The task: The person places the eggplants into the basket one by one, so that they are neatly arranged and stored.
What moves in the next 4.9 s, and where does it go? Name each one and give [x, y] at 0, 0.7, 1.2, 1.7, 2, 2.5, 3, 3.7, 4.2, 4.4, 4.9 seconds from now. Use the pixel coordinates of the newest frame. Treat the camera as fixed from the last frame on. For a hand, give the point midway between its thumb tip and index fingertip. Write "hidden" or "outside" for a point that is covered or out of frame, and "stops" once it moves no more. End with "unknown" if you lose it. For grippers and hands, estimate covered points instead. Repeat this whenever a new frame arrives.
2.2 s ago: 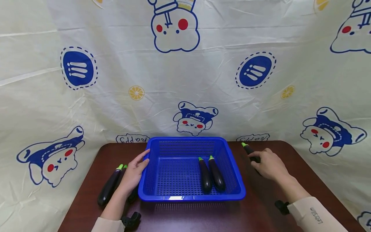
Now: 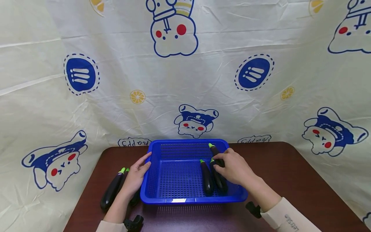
dark purple eggplant with green stem: [218, 160] [205, 167] [197, 174] [196, 176] [196, 177] [195, 178] [194, 178] [195, 179] stops
right hand: [220, 162] [206, 168] [199, 174] [197, 176] [197, 177] [197, 177] [196, 176] [197, 177] [198, 176] [198, 175] [202, 169]

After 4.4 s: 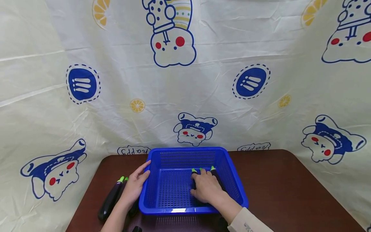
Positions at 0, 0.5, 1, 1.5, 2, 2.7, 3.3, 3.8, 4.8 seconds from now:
left hand: [157, 165] [157, 164] [158, 165] [157, 164] [157, 164] [157, 163] [156, 164] [145, 172] [151, 185]
right hand: [197, 182] [202, 177] [214, 169] [233, 165] stops

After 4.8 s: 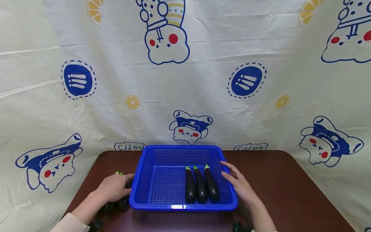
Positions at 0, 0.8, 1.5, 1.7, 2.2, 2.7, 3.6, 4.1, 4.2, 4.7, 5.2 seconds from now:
dark purple eggplant with green stem: [127, 192] [128, 185] [126, 171] [128, 167] [139, 169] [147, 172] [159, 175] [166, 178] [168, 180] [172, 183] [175, 184]
left hand: [145, 181] [144, 176] [141, 165] [143, 160] [154, 161] [163, 165] [173, 168] [179, 171] [181, 172] [185, 176] [188, 182]

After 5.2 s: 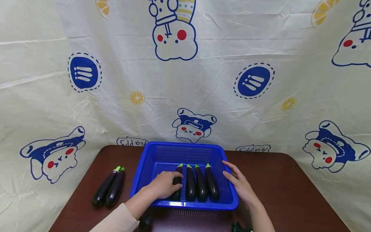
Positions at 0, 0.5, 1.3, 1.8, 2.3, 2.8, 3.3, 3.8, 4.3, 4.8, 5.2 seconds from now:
left hand: [189, 180] [190, 182] [191, 182] [190, 182] [190, 180] [188, 177] [182, 175] [175, 169] [164, 166] [152, 163] [141, 167]

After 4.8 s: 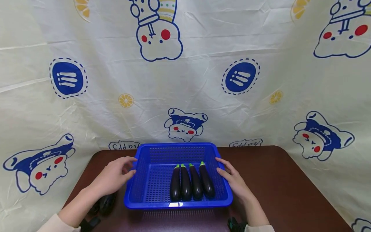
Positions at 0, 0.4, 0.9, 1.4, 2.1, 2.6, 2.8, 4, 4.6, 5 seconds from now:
dark purple eggplant with green stem: [109, 195] [109, 195] [109, 195] [110, 193] [112, 194] [114, 192] [115, 192] [117, 187] [117, 179] [119, 175]
left hand: [144, 165] [133, 170] [127, 177] [126, 181] [129, 183] [131, 182] [131, 182] [134, 176] [134, 167] [137, 164]

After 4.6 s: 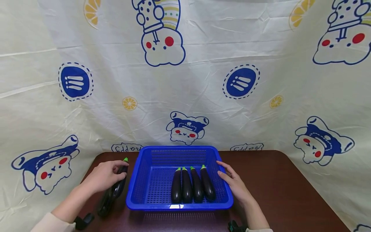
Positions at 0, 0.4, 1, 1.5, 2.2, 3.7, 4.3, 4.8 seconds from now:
dark purple eggplant with green stem: [120, 179] [122, 175] [131, 172] [142, 171] [151, 174] [164, 184] stops
left hand: [136, 169] [139, 165] [147, 160] [157, 162] [166, 169] [176, 183] stops

